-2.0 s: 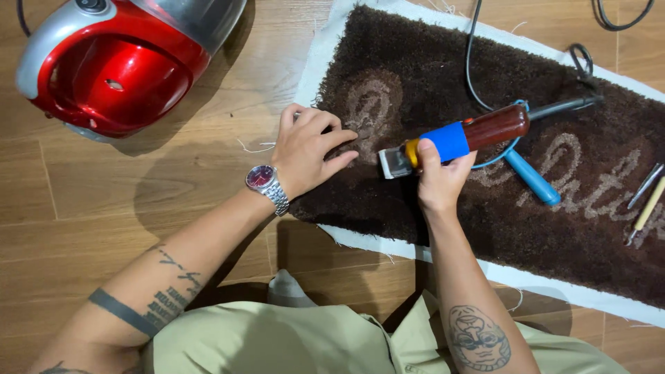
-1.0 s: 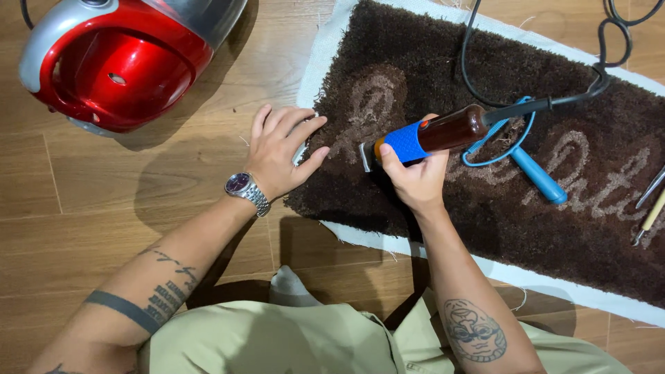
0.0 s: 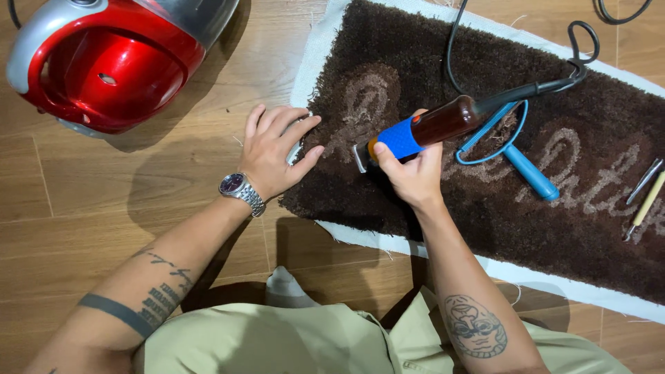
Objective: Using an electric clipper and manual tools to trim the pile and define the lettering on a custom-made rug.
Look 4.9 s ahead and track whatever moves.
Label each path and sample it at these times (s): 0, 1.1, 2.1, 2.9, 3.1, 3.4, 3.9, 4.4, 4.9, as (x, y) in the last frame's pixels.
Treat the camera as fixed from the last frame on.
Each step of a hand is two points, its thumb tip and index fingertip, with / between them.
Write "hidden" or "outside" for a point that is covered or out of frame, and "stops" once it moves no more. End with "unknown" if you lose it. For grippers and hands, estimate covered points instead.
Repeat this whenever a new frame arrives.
maroon electric clipper with blue grip: (418, 131) (453, 124) (476, 165) (460, 164) (457, 163) (451, 161) (450, 161) (471, 155) (461, 159)
left hand: (322, 147)/(320, 117) (349, 146)/(344, 145) (337, 175)/(331, 119) (334, 174)/(329, 118) (334, 176)/(330, 119) (333, 176)/(329, 120) (335, 172)/(329, 116) (347, 156)/(342, 97) (345, 158)/(342, 100)
right hand: (372, 149)/(392, 140) (422, 130)/(444, 125) (441, 163)/(472, 156) (421, 171)/(458, 153) (421, 171)/(458, 152) (413, 170)/(449, 150) (412, 168)/(450, 148) (426, 159)/(468, 143) (418, 164)/(457, 150)

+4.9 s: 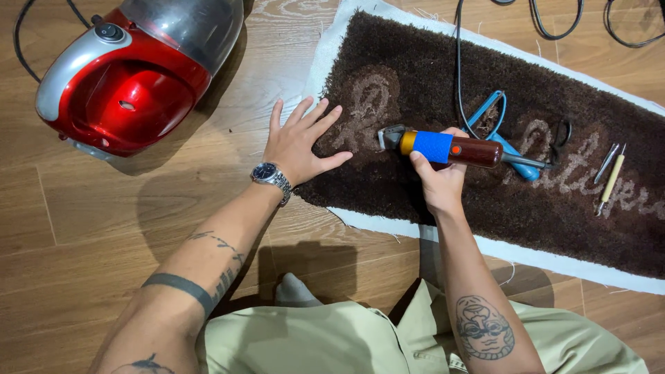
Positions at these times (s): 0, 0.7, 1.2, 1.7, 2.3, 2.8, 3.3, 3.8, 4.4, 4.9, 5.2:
maroon electric clipper with blue grip: (444, 148) (444, 148) (439, 153) (435, 155) (439, 152) (433, 152) (430, 160) (451, 159) (436, 166) (426, 165) (423, 166)
right hand: (410, 156)/(439, 140) (410, 152)/(441, 135) (402, 159)/(435, 143) (400, 159)/(432, 145) (409, 160)/(440, 145) (402, 160)/(433, 144) (393, 161)/(427, 152) (413, 150)/(452, 144) (406, 158)/(442, 155) (395, 154)/(427, 156) (397, 153)/(429, 156)

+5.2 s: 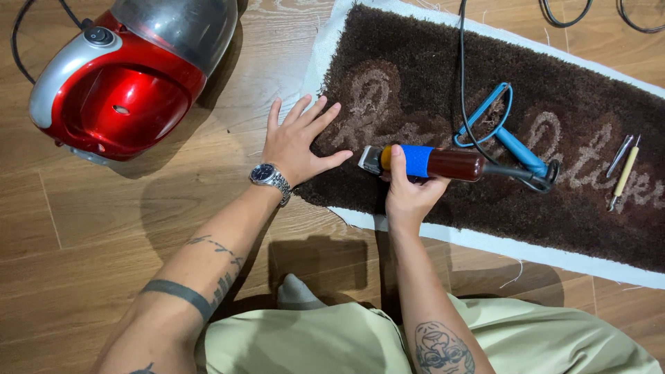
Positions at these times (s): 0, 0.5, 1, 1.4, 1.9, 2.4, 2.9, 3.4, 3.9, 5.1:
maroon electric clipper with blue grip: (424, 161) (424, 162) (418, 161) (442, 168) (428, 174) (418, 173) (412, 175) (440, 183) (402, 190) (395, 185)
left hand: (348, 154)/(340, 105) (348, 154)/(340, 104) (348, 153)/(341, 103) (348, 153)/(341, 104) (349, 154)/(342, 105) (349, 153)/(343, 104) (351, 154)/(343, 105) (359, 172)/(364, 108) unknown
right hand: (396, 148)/(430, 151) (389, 150)/(428, 154) (397, 144)/(422, 155) (418, 152)/(455, 158) (395, 161)/(426, 166) (390, 159)/(423, 164) (384, 158)/(421, 170) (402, 171)/(441, 159) (374, 175)/(411, 170) (368, 170)/(402, 167)

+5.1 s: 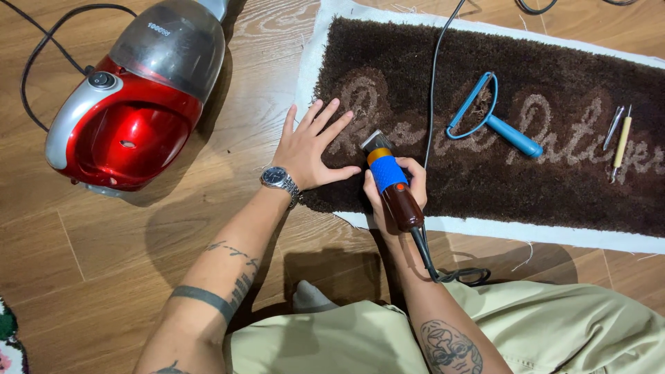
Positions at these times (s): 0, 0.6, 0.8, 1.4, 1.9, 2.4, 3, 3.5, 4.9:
maroon electric clipper with blue grip: (393, 181) (395, 181) (393, 181) (389, 178) (386, 175) (387, 179) (383, 175) (386, 177) (464, 156)
right hand: (366, 171)/(397, 163) (369, 172)/(400, 165) (368, 172)/(398, 164) (365, 166)/(395, 160) (361, 163)/(391, 158) (365, 169)/(392, 164) (361, 163)/(390, 160) (362, 164)/(390, 161) (439, 143)/(468, 139)

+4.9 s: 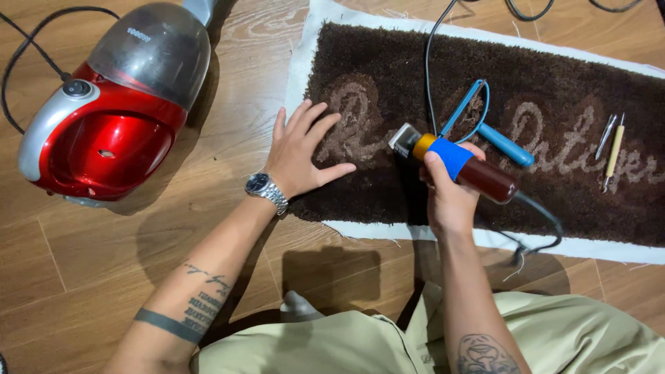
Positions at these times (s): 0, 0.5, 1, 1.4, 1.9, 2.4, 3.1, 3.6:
maroon electric clipper with blue grip: (455, 163) (507, 188) outside outside (645, 167) (607, 168) (467, 71) (450, 65)
blue lint scraper: (481, 127) (481, 127) (490, 140) (494, 130) (358, 118) (368, 185) (361, 91) (394, 145)
left hand: (353, 169)/(340, 115) (400, 134)/(396, 124) (524, 152)/(504, 183) (526, 155)/(506, 167) (362, 149)/(348, 146) (382, 211)/(369, 213) (369, 115)/(348, 111) (419, 160)/(410, 165)
right hand: (430, 150)/(460, 146) (535, 170)/(503, 168) outside outside outside/(651, 152) (664, 153)/(598, 149) (484, 63)/(463, 70) (464, 60)/(449, 69)

